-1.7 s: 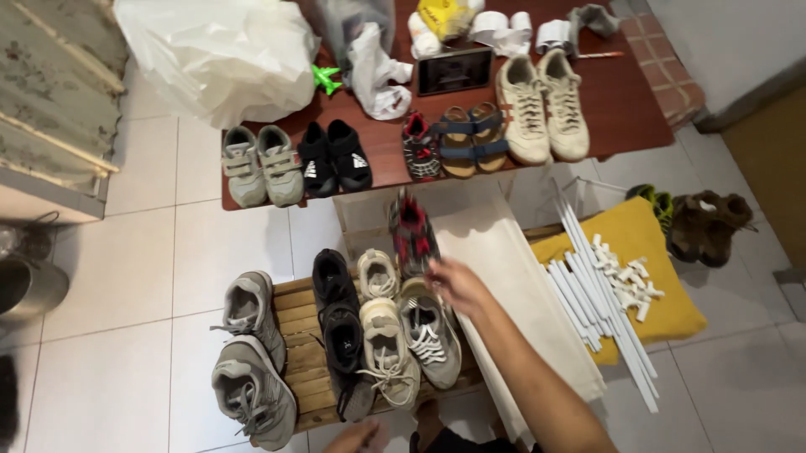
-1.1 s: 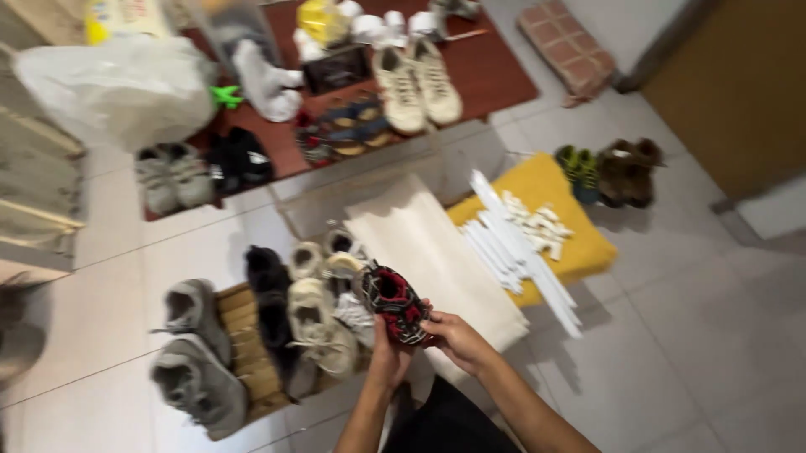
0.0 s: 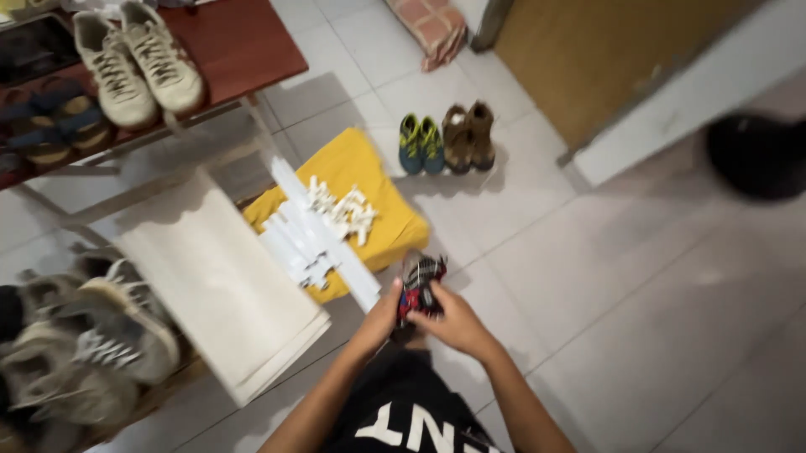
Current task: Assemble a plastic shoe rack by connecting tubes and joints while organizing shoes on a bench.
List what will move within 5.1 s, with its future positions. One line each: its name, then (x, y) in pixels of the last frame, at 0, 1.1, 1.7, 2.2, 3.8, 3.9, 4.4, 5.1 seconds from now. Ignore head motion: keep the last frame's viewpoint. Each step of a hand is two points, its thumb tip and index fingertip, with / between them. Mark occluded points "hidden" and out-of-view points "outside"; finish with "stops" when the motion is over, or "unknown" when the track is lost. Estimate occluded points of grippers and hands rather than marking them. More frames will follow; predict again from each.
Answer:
small red and black web-pattern sneaker: (418, 292) (447, 144) (370, 243) (325, 246) (298, 171) (293, 152) (306, 176) (297, 202)
grey sock: outside outside outside outside outside outside (266, 147) (277, 183)
left hand: (410, 273)/(418, 300) (428, 143)/(445, 145) (339, 247)/(348, 235) (295, 257)/(306, 246) (269, 182)/(283, 165) (259, 157)/(273, 151) (288, 166)/(260, 183) (254, 198)/(249, 206)
right hand: (405, 315)/(425, 282) (456, 156)/(466, 153) (379, 170)/(366, 175) (285, 37)/(278, 39) outside outside (273, 162)/(239, 145) (270, 174)/(245, 178)

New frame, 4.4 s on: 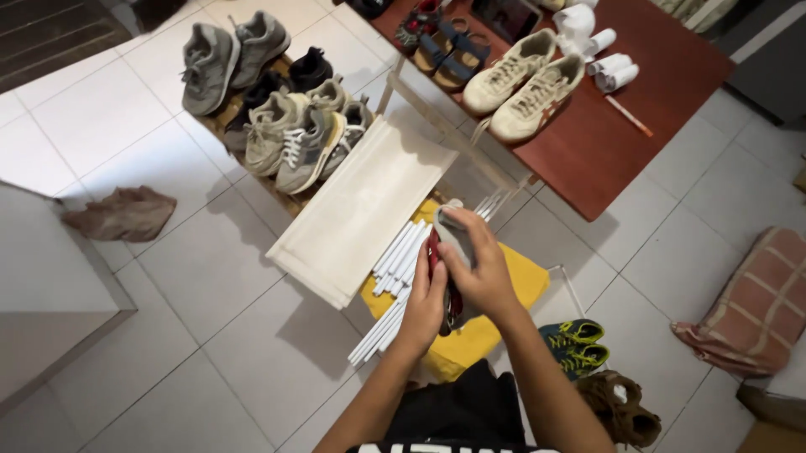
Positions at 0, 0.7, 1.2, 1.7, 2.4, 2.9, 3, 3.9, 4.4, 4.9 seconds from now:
small red and black web-pattern sneaker: (442, 277) (405, 283) (384, 290) (377, 302) (390, 309) (386, 303) (388, 305) (395, 291) (382, 264) (378, 251)
grey sock: (455, 235) (414, 262) (444, 350) (473, 336) (436, 363) (436, 358) (435, 360) (429, 338) (399, 300) (403, 299)
left hand: (443, 260)/(426, 234) (389, 249)/(394, 236) (362, 266)/(391, 263) (342, 283)/(385, 281) (369, 290)/(379, 275) (362, 287)/(368, 273) (368, 289)/(368, 271) (395, 287)/(381, 269) (372, 258)/(362, 246) (368, 244)/(369, 228)
right hand: (441, 247)/(447, 212) (422, 252)/(408, 234) (454, 301)/(445, 282) (464, 312)/(466, 291) (416, 328)/(406, 327) (428, 323)/(415, 325) (424, 322)/(412, 322) (431, 294)/(434, 273) (397, 318)/(397, 311) (398, 317)/(393, 301)

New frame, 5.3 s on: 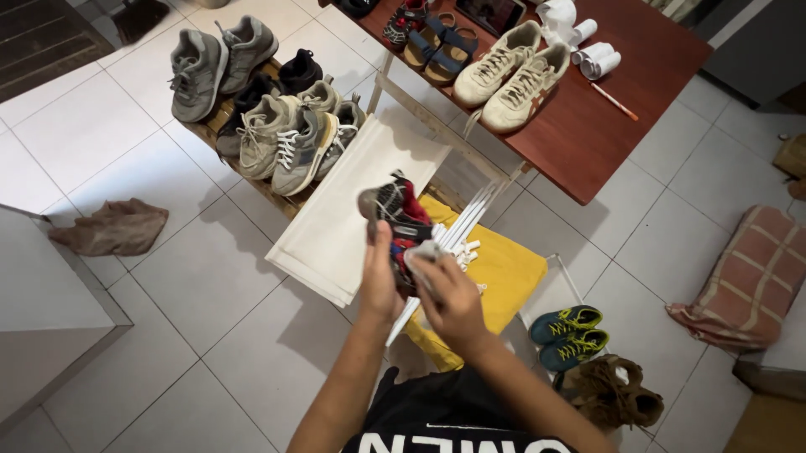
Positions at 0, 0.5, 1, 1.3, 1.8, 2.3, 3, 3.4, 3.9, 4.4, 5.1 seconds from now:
small red and black web-pattern sneaker: (402, 228) (413, 243) (442, 267) (408, 258) (390, 248) (377, 231) (396, 234) (393, 226) (391, 229) (378, 243) (374, 241)
grey sock: (424, 264) (446, 279) (454, 209) (463, 298) (447, 316) (441, 338) (438, 310) (399, 268) (411, 268) (420, 275) (425, 337)
left hand: (387, 223)/(399, 212) (384, 225)/(420, 215) (408, 237)/(449, 233) (376, 232)/(420, 233) (360, 226)/(401, 222) (344, 223)/(387, 207) (376, 241)/(376, 211) (362, 228)/(390, 225) (361, 220)/(407, 217) (379, 240)/(388, 232) (361, 230)/(374, 214)
right hand: (415, 279)/(409, 261) (445, 257)/(443, 247) (473, 233)/(466, 223) (485, 261)/(477, 252) (474, 273)/(461, 255) (456, 301)/(437, 288) (437, 273)/(424, 256) (411, 297)/(388, 281) (428, 300)/(400, 289) (445, 304)/(418, 280) (434, 281)/(423, 257)

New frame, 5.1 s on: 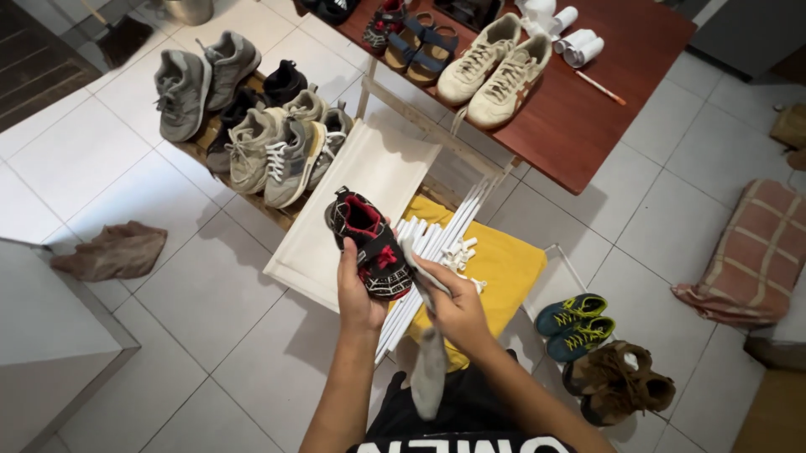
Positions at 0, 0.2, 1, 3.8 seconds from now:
small red and black web-pattern sneaker: (370, 245) (377, 252) (399, 312) (533, 274)
grey sock: (428, 337) (470, 298) (565, 123) (436, 113)
left hand: (350, 237)/(362, 220) (366, 247)/(363, 233) (390, 302)/(388, 289) (474, 349)/(481, 337)
right hand: (426, 282)/(413, 258) (483, 252)/(480, 234) (561, 133)/(556, 132) (529, 298)/(528, 301)

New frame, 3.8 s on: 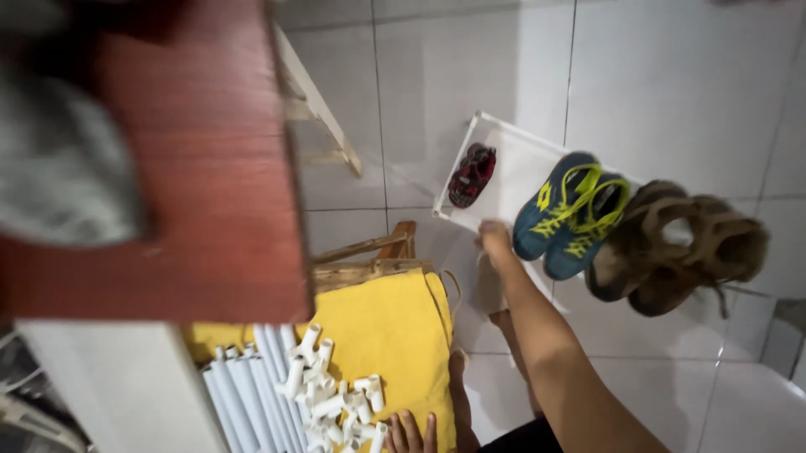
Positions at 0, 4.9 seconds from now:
grey sock: (60, 164) (154, 13)
right hand: (486, 219)/(488, 216) (86, 231)/(29, 150)

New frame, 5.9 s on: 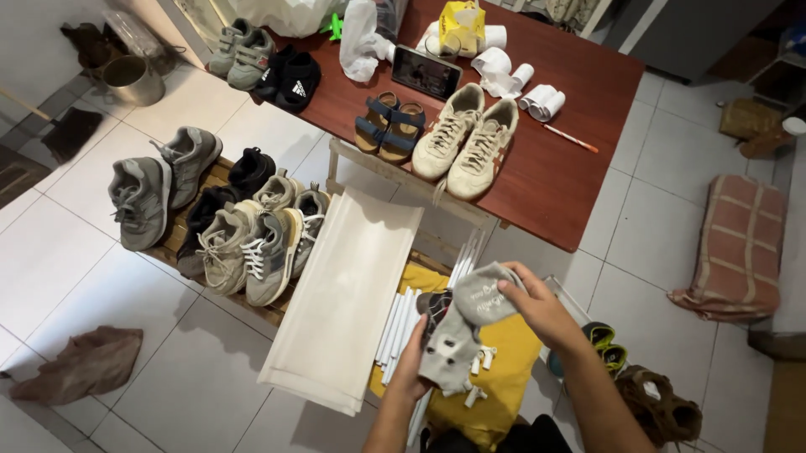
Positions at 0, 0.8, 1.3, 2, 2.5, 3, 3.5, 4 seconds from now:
small red and black web-pattern sneaker: (435, 315) (488, 364) outside (632, 431) (599, 425) (566, 417) (573, 431) (600, 432)
grey sock: (466, 321) (509, 352) (613, 408) outside outside outside outside outside
left hand: (428, 315)/(455, 314) (480, 341)/(468, 331) (619, 424)/(574, 373) (628, 436)/(585, 378) (596, 431)/(564, 391) (547, 419)/(574, 389) (550, 436)/(586, 406) (566, 426)/(600, 397)
right hand: (500, 281)/(490, 277) (522, 380)/(502, 343) (618, 431)/(611, 421) outside outside outside outside outside

